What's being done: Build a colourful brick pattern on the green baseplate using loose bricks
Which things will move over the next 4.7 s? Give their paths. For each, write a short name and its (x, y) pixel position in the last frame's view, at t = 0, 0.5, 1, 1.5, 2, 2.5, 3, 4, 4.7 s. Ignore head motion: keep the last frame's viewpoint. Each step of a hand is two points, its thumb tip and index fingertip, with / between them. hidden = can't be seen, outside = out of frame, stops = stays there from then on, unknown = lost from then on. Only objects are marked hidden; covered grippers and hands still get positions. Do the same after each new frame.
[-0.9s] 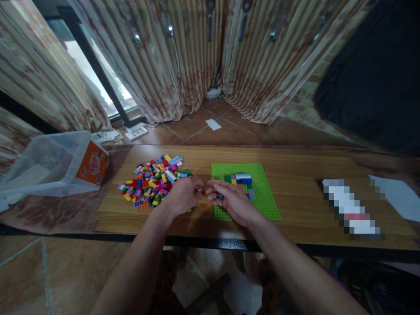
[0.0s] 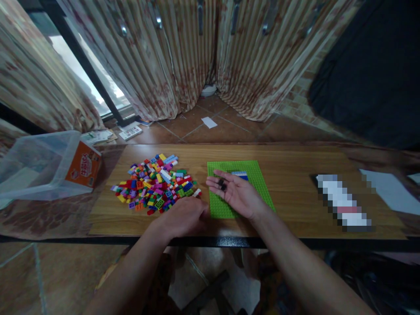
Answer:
small black brick: (224, 186) (221, 184) hidden hidden hidden hidden (238, 175) (235, 179) hidden
small black brick: (220, 182) (216, 185) (213, 188) (212, 186) stops
left hand: (201, 225)/(201, 225) (198, 189)/(201, 190) (209, 190)/(215, 192) (211, 190)/(213, 192) (214, 186)/(216, 191) (215, 188)/(218, 189) (213, 185)/(221, 188) stops
right hand: (223, 174)/(217, 173) (218, 190)/(210, 174) (213, 196)/(205, 177) (242, 168)/(241, 167) (241, 170)/(241, 169) (243, 171)/(237, 166) (239, 174)/(235, 174) (239, 172)/(236, 168) (233, 174)/(234, 173)

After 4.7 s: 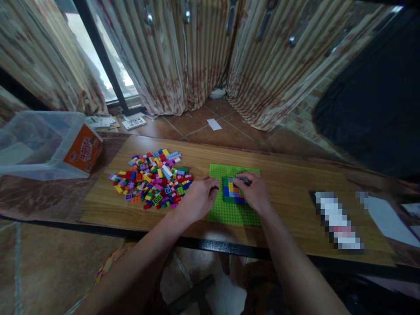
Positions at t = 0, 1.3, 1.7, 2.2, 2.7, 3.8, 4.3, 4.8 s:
left hand: (214, 190)/(222, 193) (233, 185)/(238, 175) (234, 184)/(236, 180) (234, 186)/(236, 185) (233, 180)/(232, 183) (230, 188)/(235, 190) (230, 191)/(235, 187) (231, 192)/(234, 189)
right hand: (234, 179)/(235, 179) (242, 174)/(239, 176) (236, 181)/(236, 178) (236, 183)/(236, 177) (238, 181)/(238, 176) (238, 185)/(237, 185) stops

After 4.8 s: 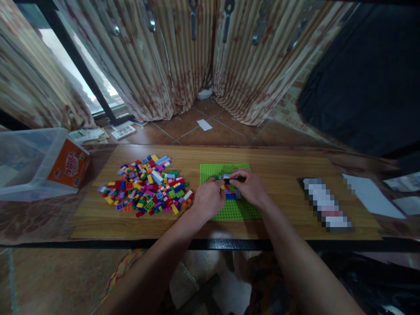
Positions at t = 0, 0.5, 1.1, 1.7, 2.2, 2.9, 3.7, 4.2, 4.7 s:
small green brick: hidden hidden hidden hidden hidden hidden hidden (177, 169) (217, 173)
left hand: (222, 190)/(225, 186) (223, 190)/(224, 188) (224, 190)/(224, 188) (224, 191)/(223, 189) (224, 192)/(224, 190) (224, 192)/(223, 190) (175, 175)/(176, 174) (184, 168)/(186, 170) (217, 176)/(220, 173)

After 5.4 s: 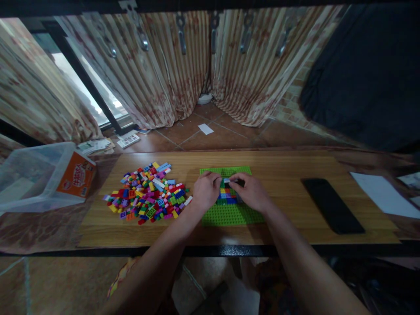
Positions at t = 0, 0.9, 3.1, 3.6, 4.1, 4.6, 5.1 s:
left hand: (219, 178)/(223, 179) (220, 185)/(222, 181) (166, 193)/(172, 187) (150, 178)/(153, 174) (167, 174)/(167, 171) (170, 181)/(173, 177) (163, 180)/(169, 176)

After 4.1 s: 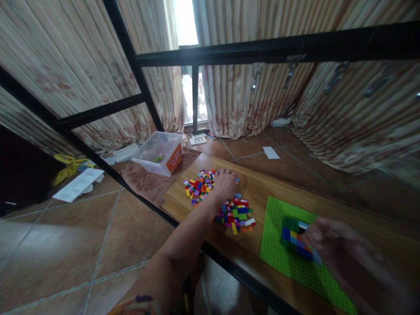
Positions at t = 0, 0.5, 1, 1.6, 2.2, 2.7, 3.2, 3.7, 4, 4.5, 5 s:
left hand: (236, 183)/(235, 180) (238, 191)/(240, 188) (232, 187)/(237, 186) (286, 216)/(291, 212) (285, 216)/(288, 210) (286, 224)/(291, 212) (285, 222)/(291, 210) (284, 223)/(293, 211) (284, 223)/(292, 212) (253, 192)/(259, 186) (227, 184)/(233, 180)
right hand: (348, 243)/(325, 226) (319, 226)/(301, 215) (343, 230)/(326, 219) (295, 235)/(296, 213) (290, 235)/(291, 218) (288, 233)/(290, 217) (290, 231)/(290, 214) (288, 230)/(287, 216) stops

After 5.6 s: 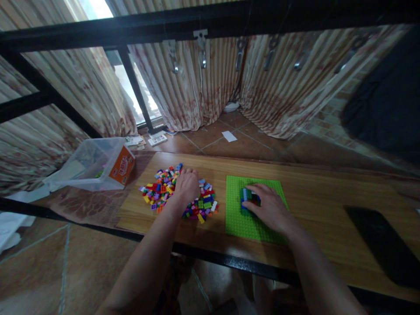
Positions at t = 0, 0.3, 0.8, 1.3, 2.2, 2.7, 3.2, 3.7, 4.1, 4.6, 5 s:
light blue brick: (201, 182) (203, 174) (239, 190) (244, 194) (243, 198) (244, 199) (244, 202) (245, 203) stops
left hand: (195, 183)/(198, 182) (199, 178)/(201, 176) (238, 194)/(240, 188) (246, 202)/(245, 193) (245, 206)/(247, 200) (244, 207)/(248, 202) (243, 210)/(247, 197) (243, 213)/(247, 201) stops

